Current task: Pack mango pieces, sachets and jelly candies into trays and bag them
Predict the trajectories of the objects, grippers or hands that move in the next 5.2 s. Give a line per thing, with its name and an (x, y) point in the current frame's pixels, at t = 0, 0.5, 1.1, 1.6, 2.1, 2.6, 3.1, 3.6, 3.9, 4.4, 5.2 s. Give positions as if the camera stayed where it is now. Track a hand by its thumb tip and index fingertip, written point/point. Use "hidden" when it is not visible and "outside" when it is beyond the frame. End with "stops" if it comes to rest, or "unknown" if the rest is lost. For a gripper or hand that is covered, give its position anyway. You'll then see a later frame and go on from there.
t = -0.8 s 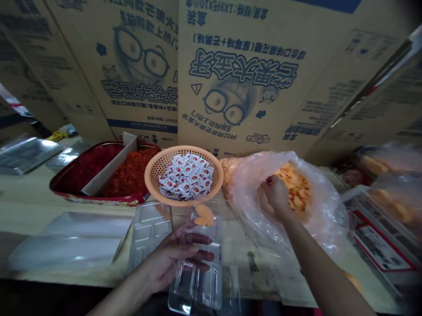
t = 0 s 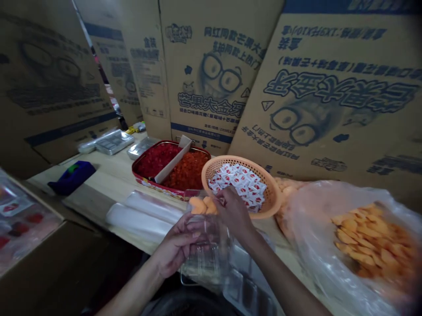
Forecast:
clear plastic compartment tray: (202, 243) (155, 221) (137, 203) (133, 190) stops
orange mango piece: (197, 205) (149, 199) (121, 190) (117, 182) (116, 180) (117, 180) (116, 180) stops
orange mango piece: (210, 205) (161, 195) (132, 184) (127, 177) stops
red jelly candy: hidden hidden hidden hidden hidden hidden hidden hidden (128, 203) (135, 189) (134, 195)
left hand: (199, 235)/(196, 214) (147, 226)/(149, 207) (127, 208)/(126, 197) (125, 198)/(122, 189) (125, 194)/(122, 186) (125, 193)/(123, 185) stops
right hand: (217, 200)/(216, 200) (180, 185)/(176, 182) (178, 178)/(178, 180) (161, 169)/(165, 169) (143, 184)/(143, 187) (126, 194)/(124, 193) (178, 190)/(176, 190) (151, 183)/(152, 183) (129, 198)/(122, 201) (136, 190)/(132, 191) (175, 191)/(173, 190)

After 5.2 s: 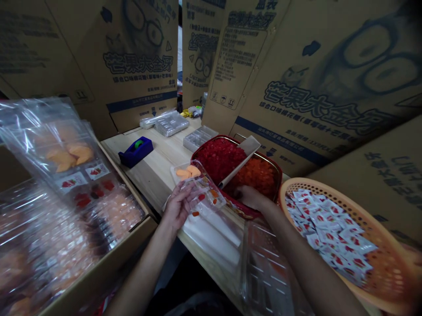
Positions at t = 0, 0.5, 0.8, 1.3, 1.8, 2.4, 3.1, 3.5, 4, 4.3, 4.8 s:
clear plastic compartment tray: (198, 190) (201, 188) (201, 189) (202, 191) (202, 194) (208, 211) (274, 278) (297, 297) (308, 305) (303, 299) (294, 298)
orange mango piece: (183, 174) (186, 174) (187, 173) (187, 174) (187, 177) (194, 189) (262, 234) (284, 242) (292, 246) (288, 245) (281, 244)
orange mango piece: (193, 171) (197, 171) (198, 171) (198, 171) (198, 174) (206, 186) (281, 239) (305, 249) (310, 249) (306, 251) (303, 251)
white sachet with red print: hidden hidden hidden hidden hidden hidden hidden hidden (293, 279) (283, 275) (274, 273)
white sachet with red print: hidden hidden hidden hidden hidden hidden hidden hidden hidden (342, 299) (312, 284)
orange jelly candy: (214, 201) (218, 201) (219, 201) (219, 204) (218, 206) (227, 226) outside outside outside outside outside
red-orange jelly candy: (196, 213) (200, 213) (200, 212) (200, 213) (199, 219) (202, 239) outside outside outside outside outside
orange jelly candy: hidden hidden hidden hidden (199, 206) (203, 225) (260, 293) (282, 307) outside (288, 313) (276, 309)
red jelly candy: (201, 197) (205, 196) (205, 197) (206, 197) (205, 202) (211, 219) (273, 293) (298, 311) outside outside (293, 314)
orange jelly candy: hidden hidden hidden hidden hidden (217, 231) outside outside outside outside outside
orange jelly candy: (214, 193) (217, 192) (217, 193) (218, 196) (218, 198) (226, 216) (302, 308) outside outside outside outside
left hand: (192, 190)/(187, 180) (195, 190)/(190, 181) (196, 190)/(191, 181) (196, 190)/(190, 181) (196, 194)/(191, 185) (200, 209)/(196, 196) (266, 267)/(256, 241) (288, 280)/(278, 251) (303, 311)/(289, 259) (299, 308)/(282, 256) (284, 302)/(274, 255)
right hand: (237, 203)/(233, 200) (234, 202)/(233, 199) (241, 191)/(240, 191) (227, 192)/(223, 193) (244, 198)/(240, 197) (254, 216)/(250, 208) (325, 239)/(324, 246) (351, 235)/(356, 248) (318, 272)/(316, 279) (327, 271)/(317, 260) (341, 239)/(332, 233)

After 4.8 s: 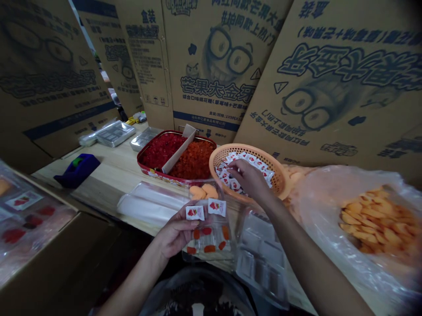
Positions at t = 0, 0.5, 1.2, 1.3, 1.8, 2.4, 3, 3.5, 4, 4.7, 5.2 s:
clear plastic compartment tray: (207, 221) (176, 213) (163, 216) (162, 213) (173, 221) (177, 218) (214, 213) (224, 205) (243, 177) (234, 167) (232, 166)
orange mango piece: (197, 192) (167, 190) (153, 195) (151, 194) (161, 198) (167, 193) (207, 183) (223, 174) (254, 153) (250, 148) (249, 150)
orange mango piece: (210, 190) (180, 188) (165, 191) (163, 189) (170, 190) (179, 190) (219, 184) (236, 178) (265, 162) (262, 158) (261, 160)
white sachet with red print: (194, 212) (165, 211) (151, 214) (149, 212) (163, 218) (165, 214) (203, 204) (216, 193) (239, 162) (228, 154) (227, 157)
white sachet with red print: (217, 207) (186, 205) (172, 207) (170, 205) (180, 213) (186, 209) (224, 207) (237, 202) (256, 181) (243, 174) (241, 177)
clear plastic tray lid: (214, 224) (214, 224) (212, 224) (212, 224) (183, 223) (182, 218) (217, 213) (226, 205) (243, 177) (232, 167) (229, 166)
clear plastic bag: (153, 206) (153, 206) (153, 206) (153, 206) (153, 206) (153, 206) (157, 209) (164, 201) (173, 216) (192, 234) (196, 236)
orange jelly candy: (222, 245) (192, 234) (179, 234) (177, 231) (183, 235) (191, 240) (224, 242) (231, 235) hidden hidden hidden
red-orange jelly candy: (191, 250) (165, 246) (151, 248) (150, 246) (157, 248) (164, 250) (196, 239) (203, 225) hidden hidden hidden
orange jelly candy: (196, 233) (169, 230) (155, 232) (154, 231) (160, 232) (167, 234) (202, 224) hidden hidden hidden hidden
red jelly candy: (206, 231) (178, 225) (164, 227) (163, 225) (169, 226) (177, 229) (212, 224) (222, 217) (236, 187) hidden hidden
orange jelly candy: (210, 248) (182, 240) (168, 240) (166, 238) (172, 241) (180, 245) (212, 241) (219, 232) hidden hidden hidden
orange jelly candy: (226, 232) (194, 221) (181, 222) (179, 220) (185, 223) (193, 228) (228, 229) (237, 227) hidden hidden hidden
left hand: (198, 225)/(198, 202) (170, 221)/(167, 198) (153, 221)/(154, 201) (151, 219)/(152, 200) (151, 212)/(166, 206) (168, 222)/(171, 203) (176, 202)/(177, 199) (170, 191)/(171, 190) (176, 206)/(175, 207) (202, 228)/(189, 227) (201, 227)/(191, 226)
right hand: (229, 173)/(227, 172) (211, 199)/(205, 195) (205, 192)/(202, 189) (204, 193)/(201, 192) (160, 186)/(163, 188) (183, 190)/(184, 187) (220, 197)/(220, 193) (234, 189)/(235, 186) (263, 169)/(259, 167) (257, 163)/(250, 160) (255, 166)/(250, 164)

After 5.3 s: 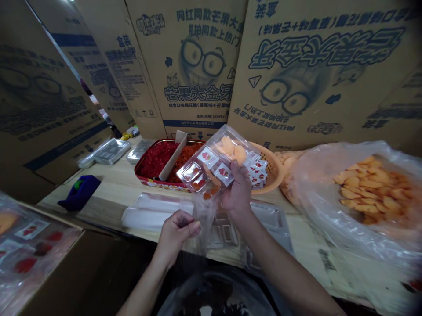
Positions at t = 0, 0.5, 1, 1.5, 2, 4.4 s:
clear plastic compartment tray: (215, 165) (208, 176) (199, 185) (195, 196) (195, 211) hidden
orange mango piece: (227, 146) (217, 154) (202, 160) (193, 169) (188, 183) hidden
orange mango piece: (239, 154) (229, 161) (216, 163) (207, 171) (201, 182) hidden
white sachet with red print: (208, 157) (202, 167) (191, 179) (183, 188) (183, 206) hidden
white sachet with red print: (224, 174) (219, 181) (212, 187) (206, 194) (204, 206) hidden
clear plastic tray lid: (215, 165) (208, 176) (199, 185) (195, 196) (195, 211) hidden
clear plastic bag: (195, 237) (174, 243) (173, 247) (177, 247) (185, 245) hidden
left hand: (199, 222)/(192, 225) (185, 213)/(183, 214) (179, 215)/(183, 208) (182, 205)/(186, 199) (183, 203)/(187, 197) unknown
right hand: (235, 161)/(232, 159) (221, 170)/(223, 165) (212, 174)/(213, 166) (205, 181)/(204, 170) (209, 173)/(208, 165) (262, 205)/(258, 202)

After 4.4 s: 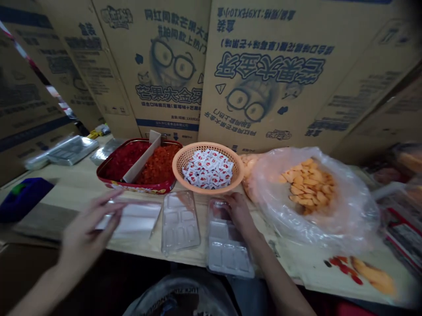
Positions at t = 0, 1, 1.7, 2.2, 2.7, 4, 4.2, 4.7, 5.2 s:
clear plastic compartment tray: (229, 239) (230, 242) (230, 241) (233, 237) (235, 236) (234, 233) (235, 236) (229, 237) (208, 249)
orange mango piece: hidden hidden hidden hidden hidden (246, 211) (247, 212) (228, 210) (208, 213)
orange mango piece: hidden hidden hidden hidden hidden hidden hidden (243, 202) (222, 215)
right hand: (225, 203)/(222, 200) (218, 207)/(215, 204) (222, 204)/(218, 202) (250, 199)/(244, 191) (300, 188)/(297, 189) (299, 196)/(294, 195) (310, 199)/(304, 198) (252, 221)/(241, 217) (230, 216)/(219, 210)

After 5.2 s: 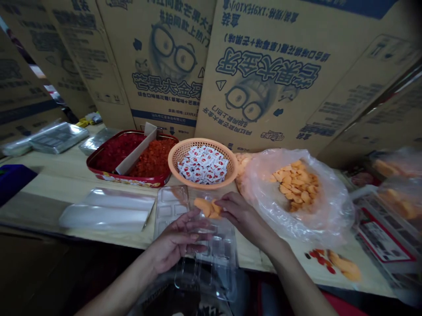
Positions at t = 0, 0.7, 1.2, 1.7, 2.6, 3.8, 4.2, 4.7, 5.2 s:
clear plastic compartment tray: (201, 241) (182, 236) (165, 238) (150, 234) (97, 207) (86, 201) (85, 200) (92, 201) (68, 177)
orange mango piece: (202, 206) (185, 206) (167, 205) (152, 198) (85, 192) (65, 190) (64, 192) (70, 191) (37, 178)
orange mango piece: (216, 209) hidden hidden (166, 198) (98, 186) (78, 183) (77, 184) (84, 182) (50, 169)
dark red jelly candy: hidden hidden hidden hidden hidden (86, 208) (91, 210) (96, 211) (83, 184)
red jelly candy: hidden hidden hidden hidden hidden (94, 199) (99, 210) (103, 212) (91, 182)
left hand: (197, 238)/(200, 213) (181, 236)/(184, 211) (159, 235)/(166, 211) (141, 231)/(148, 205) (81, 217)/(83, 199) (74, 209)/(70, 196) (73, 210)/(70, 197) (75, 210)/(75, 197) (60, 187)/(47, 183)
right hand: (224, 210)/(213, 204) (191, 197)/(190, 196) unknown

